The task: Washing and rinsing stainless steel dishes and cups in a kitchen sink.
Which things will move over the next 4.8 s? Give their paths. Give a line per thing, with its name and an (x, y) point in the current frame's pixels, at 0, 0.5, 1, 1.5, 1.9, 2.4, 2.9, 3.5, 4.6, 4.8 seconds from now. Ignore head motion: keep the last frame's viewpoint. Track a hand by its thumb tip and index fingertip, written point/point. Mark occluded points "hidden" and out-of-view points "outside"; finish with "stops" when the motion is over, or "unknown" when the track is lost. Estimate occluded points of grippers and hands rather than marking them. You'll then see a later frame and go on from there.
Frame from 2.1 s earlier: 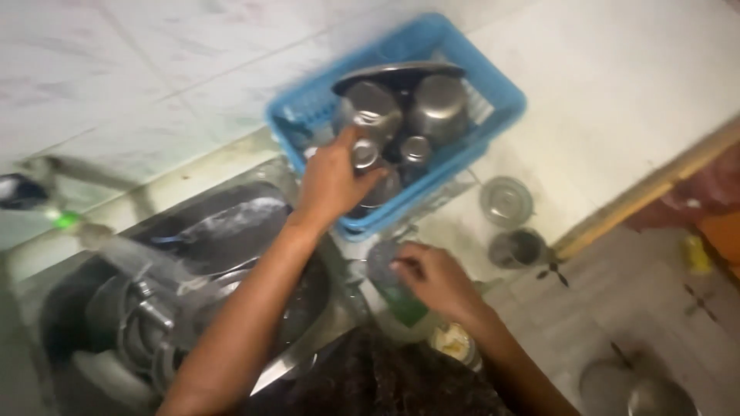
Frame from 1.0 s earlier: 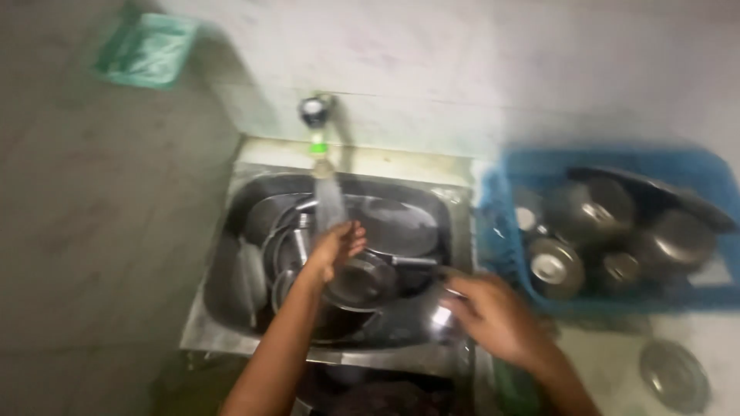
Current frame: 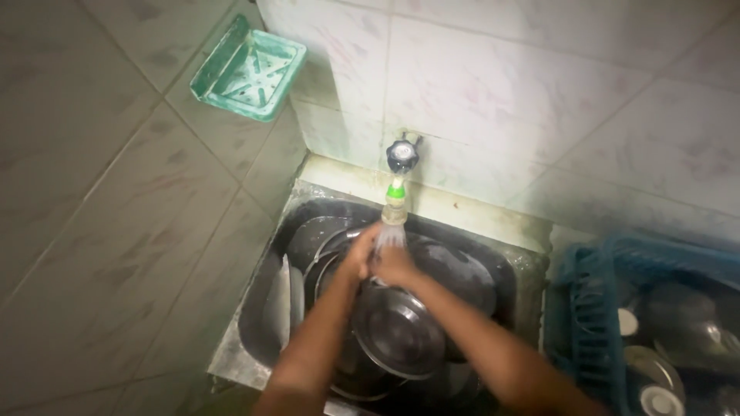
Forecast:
wide steel cup: (379, 261) (373, 272) (374, 265) (405, 256) (366, 270) (385, 263) (473, 274) outside (725, 400) (725, 400)
small round steel lid: outside outside outside outside outside outside outside outside (473, 347) (406, 267)
left hand: (384, 233)/(392, 229) (370, 222)/(385, 228) (376, 229)/(389, 237) (416, 249)/(407, 242) (370, 230)/(381, 236) (380, 237)/(381, 231) (481, 295)/(488, 252) (708, 400)/outside (378, 235)/(394, 232) (378, 231)/(407, 238)
right hand: (370, 259)/(373, 249) (363, 250)/(361, 250) (368, 263)/(370, 255) (413, 245)/(403, 242) (356, 256)/(360, 247) (398, 237)/(383, 238) (467, 275)/(447, 279) outside (464, 375)/(462, 365) (410, 303)/(402, 296)

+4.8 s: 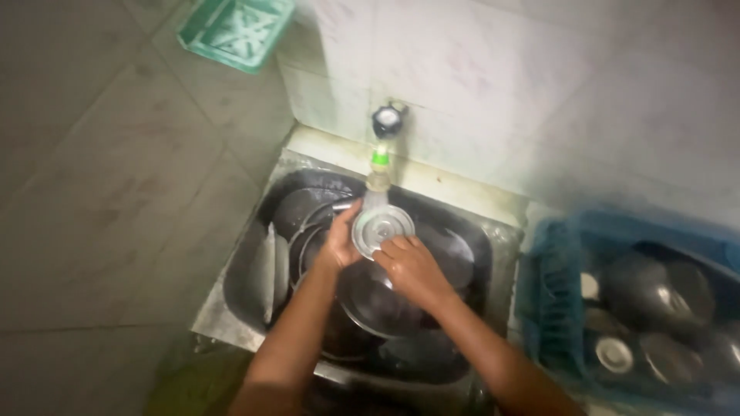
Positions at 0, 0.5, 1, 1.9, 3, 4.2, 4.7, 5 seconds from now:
small round steel lid: (383, 231) (368, 218) (392, 210) (384, 226) (379, 231) (635, 241) (601, 271) (593, 274)
left hand: (359, 201)/(387, 210) (351, 183)/(377, 194) (371, 187)/(388, 190) (354, 212)/(369, 215) (362, 207)/(381, 216) (377, 225)/(386, 228) (394, 243)/(403, 247) (483, 344)/(473, 332)
right hand: (386, 266)/(379, 260) (372, 250)/(354, 224) (367, 234)/(365, 210) (388, 213)/(388, 209) (379, 265)/(360, 242) (641, 253)/(652, 239) (608, 272)/(618, 254) (664, 357)/(662, 341)

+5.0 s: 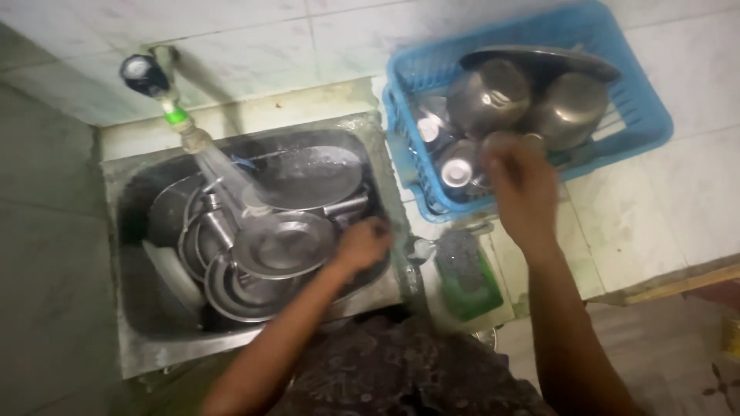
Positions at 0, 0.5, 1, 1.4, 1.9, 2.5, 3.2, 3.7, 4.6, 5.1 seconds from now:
steel spoon: (430, 245) (345, 225) (241, 192) (243, 201) (235, 170) (215, 194) (125, 199) (104, 225) (99, 250) (122, 241)
black tap knob: (142, 73) (142, 73) (142, 73) (142, 73) (142, 73) (142, 73) (142, 73) (142, 73) (140, 88) (155, 96)
left hand: (393, 236)/(384, 231) (316, 212)/(315, 213) (238, 184)/(243, 172) (254, 190)/(254, 186) (244, 174)/(243, 172) (211, 178)/(215, 183) (98, 187)/(99, 194) (73, 211)/(74, 218) (52, 231)/(69, 235) (60, 236)/(62, 236)
right hand: (494, 162)/(488, 149) (432, 200)/(426, 194) (272, 205)/(281, 192) (279, 202)/(293, 210) (276, 185)/(287, 198) (248, 190)/(247, 193) (253, 193)/(246, 194) (249, 138)/(245, 139) (116, 88)/(149, 79) (122, 100)/(133, 65)

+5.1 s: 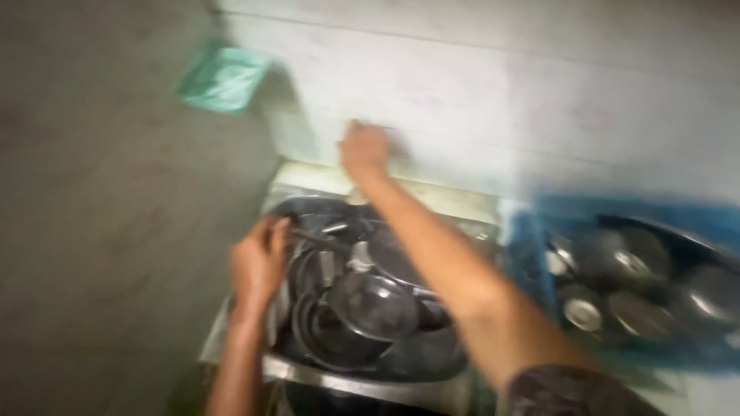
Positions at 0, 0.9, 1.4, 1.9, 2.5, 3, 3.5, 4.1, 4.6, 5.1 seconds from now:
wide steel cup: (638, 315) (638, 315) (638, 315) (638, 315) (623, 297) (668, 285) (574, 272) (464, 290) (431, 294) (418, 298)
steel spoon: (326, 243) (557, 242) outside outside outside outside hidden hidden hidden hidden
grey scrubbing pad: hidden (575, 395) (575, 395) (575, 395) (575, 395) (575, 395) (551, 388) (541, 367) (438, 284) (426, 290)
black tap knob: (358, 148) (374, 140) stops
left hand: (284, 221)/(277, 220) (493, 255)/(486, 228) (427, 262)/(426, 254) (501, 280)/(499, 271) (621, 335)/(604, 282) (667, 319)/(651, 246) (584, 295)/(554, 241) (477, 313)/(452, 260) (446, 320)/(423, 266) (433, 323)/(412, 273)
right hand: (338, 143)/(357, 125) (590, 223)/(589, 209) outside outside (625, 287)/(633, 284) (715, 347)/(700, 343) (540, 415)/(540, 390) (547, 382)/(551, 364) (449, 285)/(443, 277) (433, 284)/(430, 274)

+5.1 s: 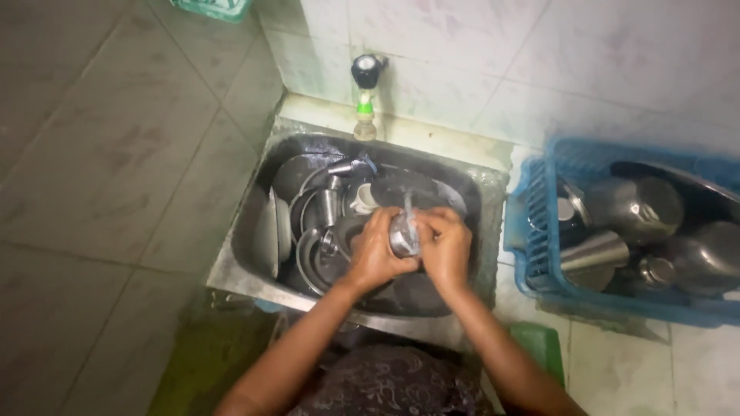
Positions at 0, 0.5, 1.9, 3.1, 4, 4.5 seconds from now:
wide steel cup: (404, 236) (412, 236) (365, 170) (357, 183) (359, 185) (400, 190)
grey scrubbing pad: (410, 225) (458, 266) hidden hidden hidden hidden
left hand: (417, 261)/(399, 212) (425, 263)/(408, 211) (378, 165)/(356, 154) (344, 163)/(365, 173) (350, 165)/(363, 168) (350, 173)/(356, 168)
right hand: (419, 222)/(417, 212) (482, 267)/(476, 263) (359, 77)/(359, 81) (353, 172)/(352, 178) (382, 166)/(375, 183) (423, 176)/(410, 179)

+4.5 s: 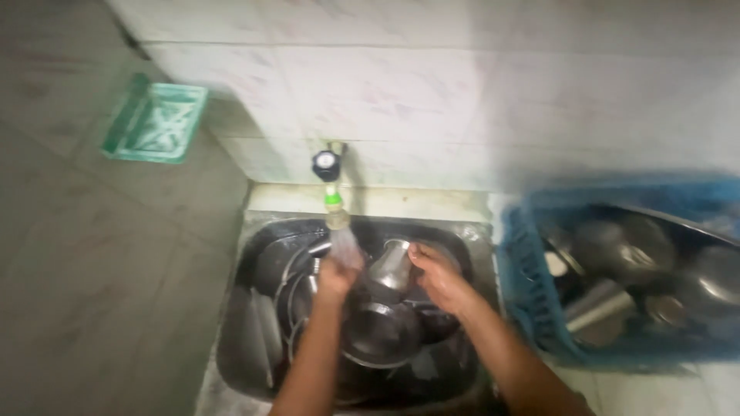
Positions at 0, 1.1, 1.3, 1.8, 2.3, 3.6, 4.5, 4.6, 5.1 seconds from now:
wide steel cup: (392, 269) (674, 316) (635, 300) (625, 302) stops
grey scrubbing pad: hidden (550, 403) (550, 403) (550, 403) (550, 403) (548, 379) (419, 343) (413, 367) (394, 324)
black tap knob: (326, 164) (322, 141) (317, 139) (327, 145) (333, 148) stops
small steel tumbler: (317, 278) (317, 278) (317, 278) (317, 278) (317, 278) (334, 279) (397, 319) (396, 322) (380, 314)
left hand: (336, 244)/(341, 237) (330, 146)/(311, 140) (325, 155)/(325, 145) (337, 154)/(315, 140) (325, 165)/(307, 130) (321, 275)/(329, 274) (400, 296)/(408, 305) (401, 298)/(409, 308) (380, 299)/(387, 302)
right hand: (412, 246)/(399, 249) (638, 281)/(658, 274) (639, 259)/(652, 266) (644, 251)/(651, 288) (574, 386)/(572, 369) (547, 409)/(534, 381) (406, 368)/(410, 352) (392, 394)/(395, 353) (378, 322)/(383, 333)

